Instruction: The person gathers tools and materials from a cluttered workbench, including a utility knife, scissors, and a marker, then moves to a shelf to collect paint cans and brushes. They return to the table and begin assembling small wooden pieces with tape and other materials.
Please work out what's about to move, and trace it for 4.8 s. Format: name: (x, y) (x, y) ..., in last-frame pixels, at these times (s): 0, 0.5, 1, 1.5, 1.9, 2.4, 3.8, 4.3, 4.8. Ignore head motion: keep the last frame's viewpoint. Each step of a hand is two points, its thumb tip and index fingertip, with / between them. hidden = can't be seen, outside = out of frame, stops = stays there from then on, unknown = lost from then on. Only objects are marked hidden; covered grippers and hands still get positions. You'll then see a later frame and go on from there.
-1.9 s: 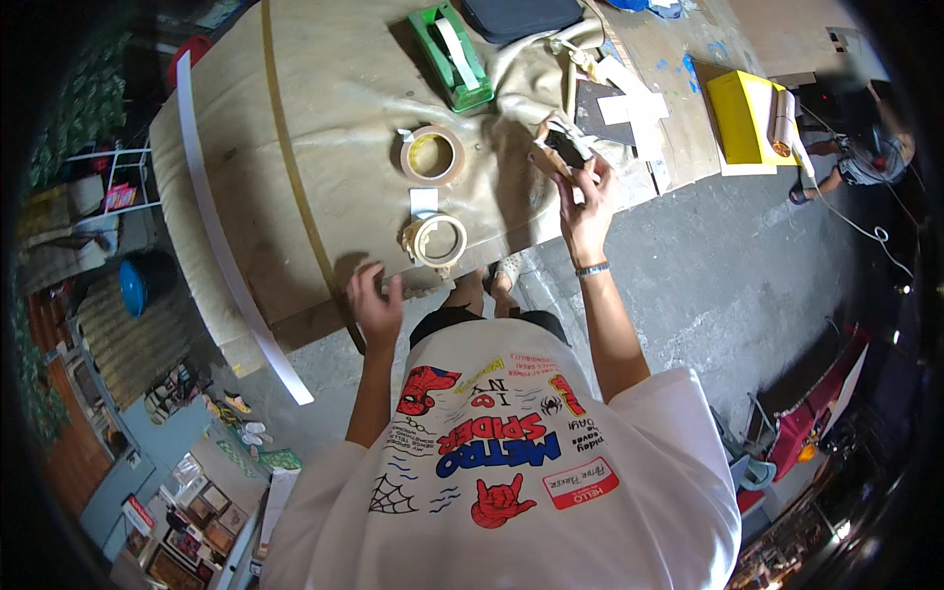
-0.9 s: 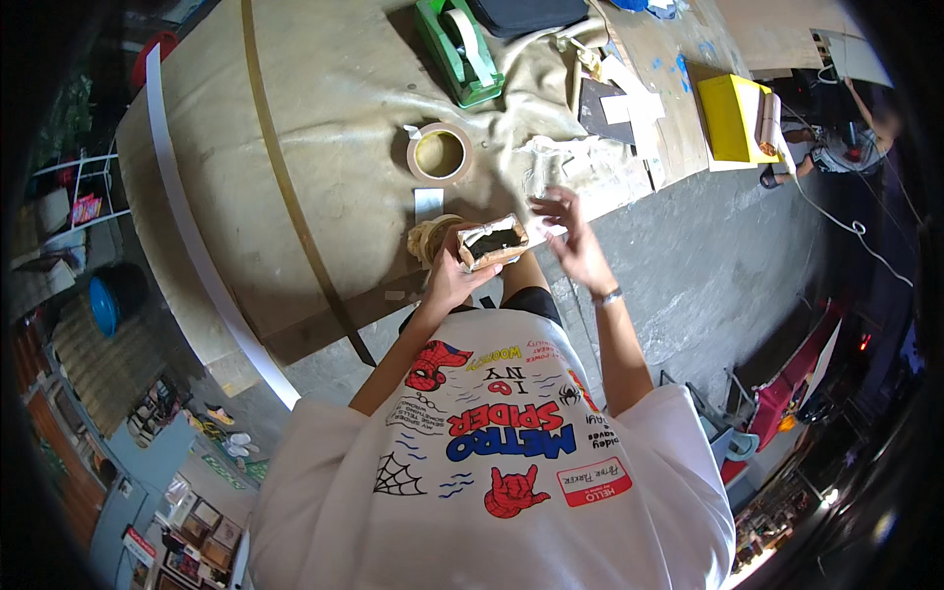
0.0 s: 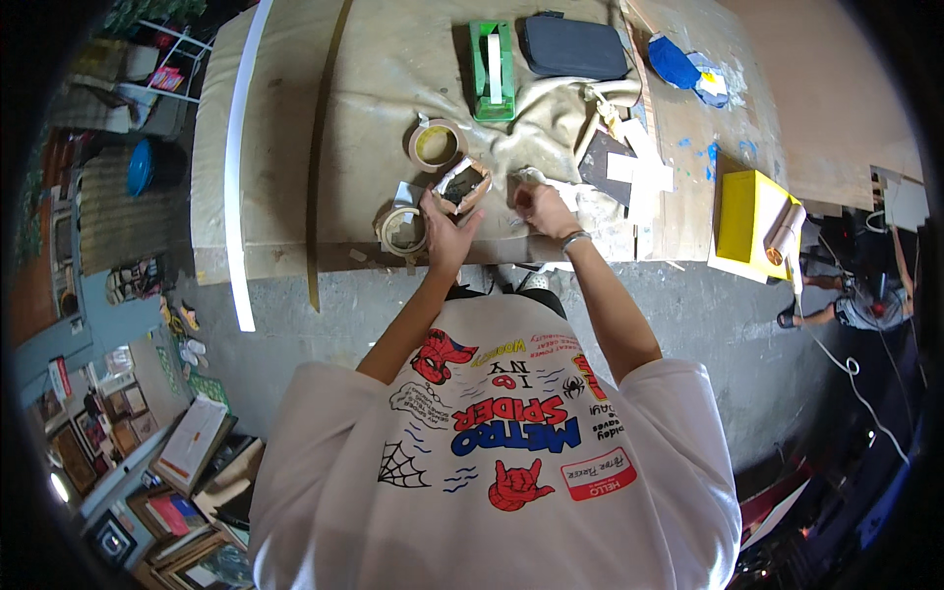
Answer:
left hand: (481, 212)/(434, 187) (521, 239)/(513, 219) (514, 224)/(515, 215) (510, 218)/(509, 217) (485, 200)/(487, 194) (506, 228)/(507, 220) (512, 221)/(516, 207) (505, 219)/(511, 209) (467, 245)/(465, 242)
right hand: (522, 206)/(521, 199) (481, 171)/(472, 164) (533, 224)/(540, 196) (537, 212)/(533, 201) (503, 184)/(504, 177) (525, 227)/(526, 218) (547, 221)/(550, 216) (537, 227)/(536, 220) (518, 231)/(520, 225)

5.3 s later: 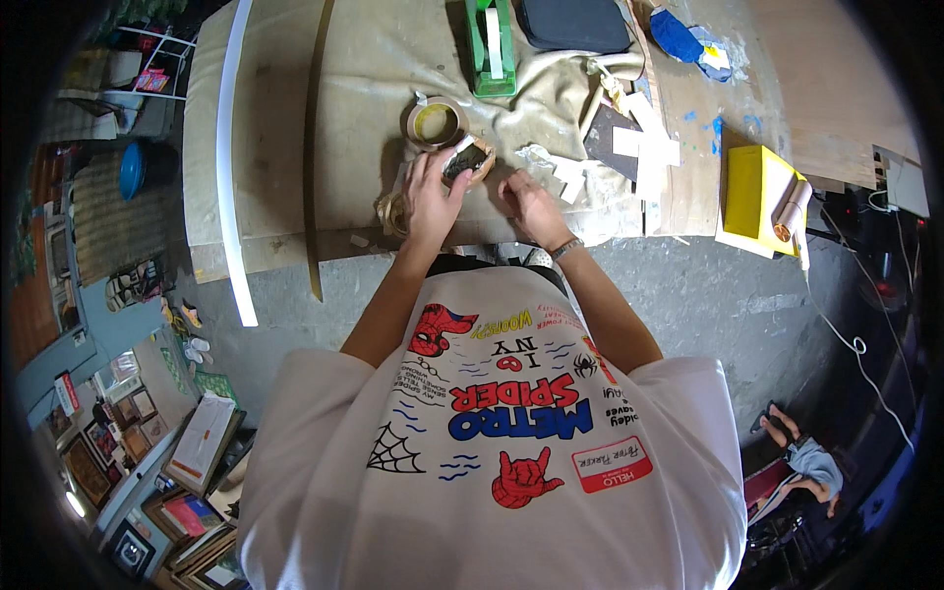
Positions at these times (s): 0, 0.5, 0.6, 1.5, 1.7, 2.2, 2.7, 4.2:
small brown cardboard box of nails: (468, 161) (473, 162) (473, 165) (422, 217) (356, 224) (376, 224) (413, 210) (332, 208)
narrow cream masking tape roll: (398, 215) (398, 215) (398, 215) (398, 215) (412, 217) (462, 187) (476, 186) (467, 138)
crumpled tape wad with pale blue card: (404, 181) (404, 181) (404, 181) (404, 181) (404, 181) (427, 174) hidden (350, 147)
left hand: (468, 174)/(451, 154) (475, 192)/(462, 180) (472, 195)/(460, 191) (424, 233)/(424, 185) (344, 223)/(356, 211) (353, 219)/(385, 199) (391, 201)/(416, 189) (310, 202)/(338, 176)
right hand: (505, 199)/(506, 193) (546, 164)/(546, 159) (560, 173)/(559, 167) (431, 218)/(426, 187) (414, 212)/(426, 202) (448, 193)/(449, 195) (451, 177)/(457, 189) (516, 166)/(528, 150)

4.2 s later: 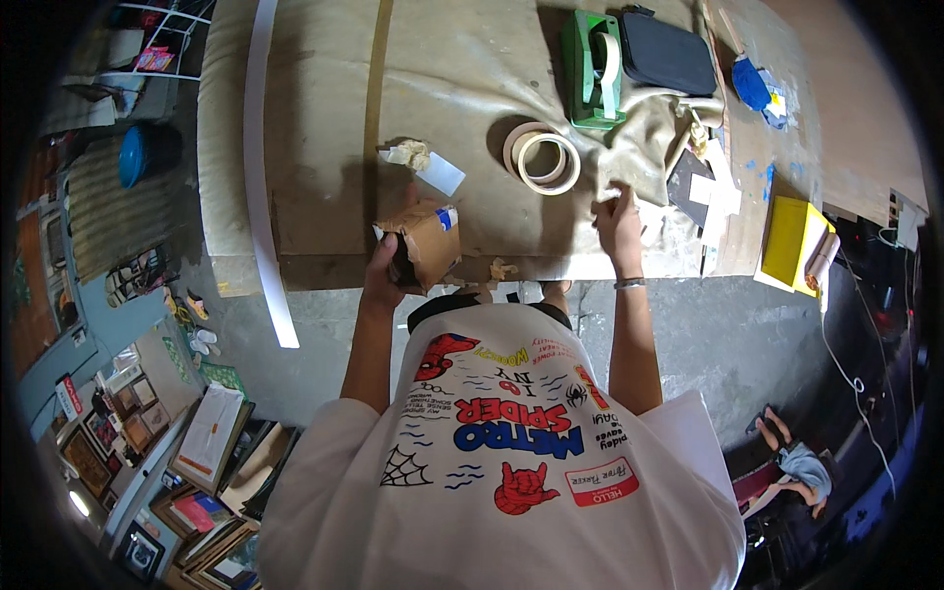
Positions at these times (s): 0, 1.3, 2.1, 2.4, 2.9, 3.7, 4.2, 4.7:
small brown cardboard box of nails: (419, 245) (460, 260) (587, 332) (633, 380) (587, 382) (582, 359) (555, 362) (553, 363)
wide brown packing tape roll: (531, 152) (541, 211) (665, 295) (701, 318) (641, 330) (631, 317) (600, 319) (598, 318)
narrow cream masking tape roll: (547, 162) (557, 191) (655, 261) (689, 280) (627, 289) (619, 279) (586, 284) (587, 285)
left hand: (390, 234)/(413, 199) (424, 226)/(498, 221) (551, 299)/(626, 301) (590, 358)/(672, 336) (557, 373)/(609, 333) (542, 357)/(601, 313) (512, 366)/(567, 313) (506, 364)/(570, 316)
right hand: (598, 202)/(609, 184) (539, 238)/(558, 227) (673, 297)/(663, 290) (688, 189)/(703, 173) (666, 173)/(677, 135) (669, 202)/(664, 191) (661, 209)/(688, 181) (667, 201)/(669, 202)

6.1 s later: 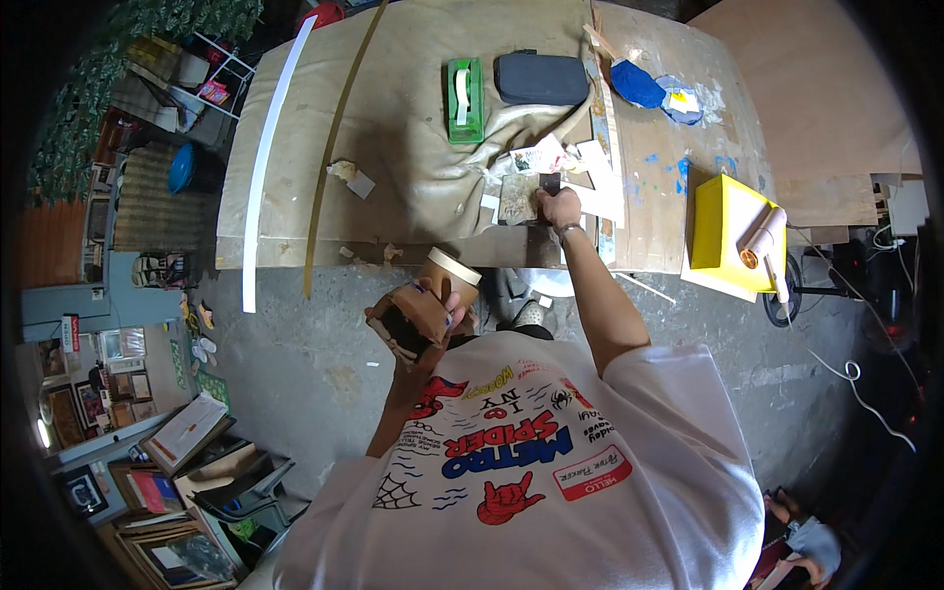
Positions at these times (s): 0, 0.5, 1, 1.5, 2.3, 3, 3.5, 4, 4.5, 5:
small brown cardboard box of nails: (409, 320) (412, 322) (415, 313) (434, 292) (481, 369) (592, 447) (511, 422) (403, 316) (324, 264) (314, 259)
wide brown packing tape roll: (448, 285) (452, 287) (458, 278) (491, 267) (531, 369) (643, 413) (573, 350) (429, 233) (361, 215) (350, 213)
narrow cream masking tape roll: (454, 265) (459, 269) (466, 260) (505, 258) (547, 377) (661, 414) (575, 350) (465, 269) (368, 201) (356, 201)
dark flat block with worn pale patch: (527, 199) (570, 218) (608, 226) (611, 307) (539, 437) (673, 499) (613, 468) (420, 255) (537, 81) (554, 84)
left hand: (363, 315)/(421, 283) (378, 307)/(422, 280) (375, 302)/(424, 273) (415, 262)/(462, 257) (489, 322)/(528, 374) (586, 407)/(623, 426) (461, 388)/(538, 384) (347, 288)/(412, 271) (288, 253)/(335, 231) (279, 248)/(328, 223)
right hand: (535, 193)/(557, 197) (593, 222)/(593, 221) (634, 243)/(629, 229) (637, 319)/(634, 307) (565, 453)/(565, 441) (671, 465)/(668, 471) (609, 424)/(619, 388) (484, 248)/(486, 240) (560, 96)/(566, 96) (574, 92)/(585, 96)

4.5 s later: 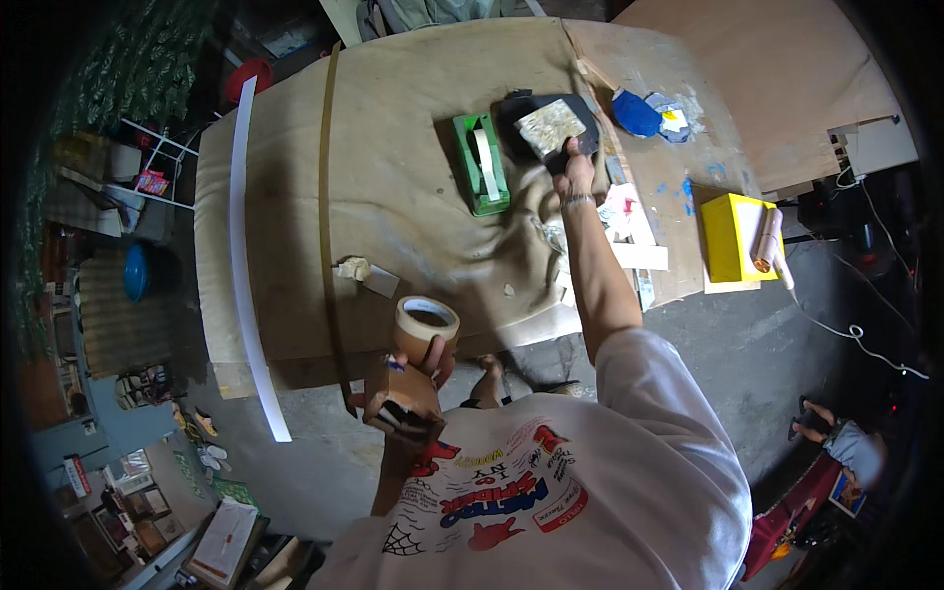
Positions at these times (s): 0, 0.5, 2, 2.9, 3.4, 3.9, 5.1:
small brown cardboard box of nails: (403, 400) (383, 394) (674, 413) (783, 416) (799, 371) (798, 317) (763, 85)
wide brown packing tape roll: (425, 333) (405, 330) (703, 391) (792, 409) (805, 352) (792, 292) (749, 67)
narrow cream masking tape roll: (428, 314) (406, 313) (713, 383) (795, 409) (808, 349) (794, 288) (748, 63)
dark flat block with worn pale patch: (556, 128) (563, 124) (736, 436) (768, 471) (802, 397) (794, 299) (747, 80)
dark gray zippered case: (543, 125) (549, 124) (746, 424) (774, 461) (806, 388) (794, 292) (746, 71)
left hand: (350, 398)/(401, 360) (333, 392)/(382, 348) (674, 377)/(701, 386) (789, 388)/(792, 405) (799, 360)/(800, 355) (792, 316)/(791, 304) (755, 82)/(752, 78)
right hand: (572, 137)/(575, 134) (576, 126)/(583, 127) (742, 455)/(741, 444) (772, 485)/(770, 478) (810, 404)/(807, 399) (804, 297)/(798, 297) (756, 78)/(753, 80)

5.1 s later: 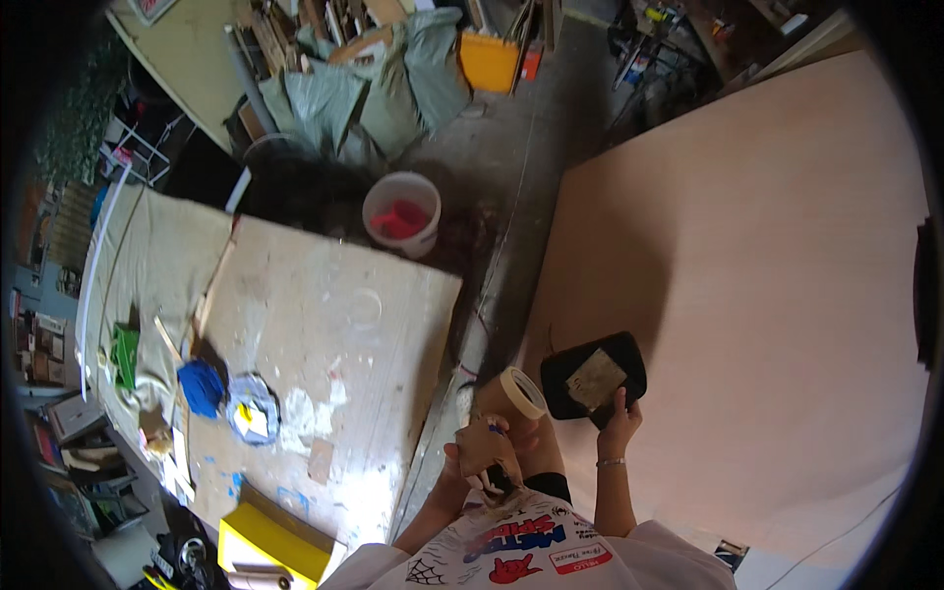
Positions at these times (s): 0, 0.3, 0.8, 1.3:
small brown cardboard box of nails: (488, 456) (499, 314) (541, 88) (564, 12)
wide brown packing tape roll: (510, 403) (520, 261) (551, 73) (575, 12)
narrow cream masking tape roll: (524, 391) (534, 245) (557, 68) (580, 11)
dark flat block with worn pale patch: (599, 383) (653, 274) (635, 140) (649, 59)
dark gray zippered case: (593, 375) (644, 265) (630, 136) (643, 55)
left hand: (435, 449)/(501, 423) (442, 291)/(512, 272) (498, 70)/(541, 74) outside/(565, 9)
right hand: (621, 390)/(617, 387) (680, 283)/(672, 283) (653, 139)/(648, 144) (664, 61)/(661, 64)

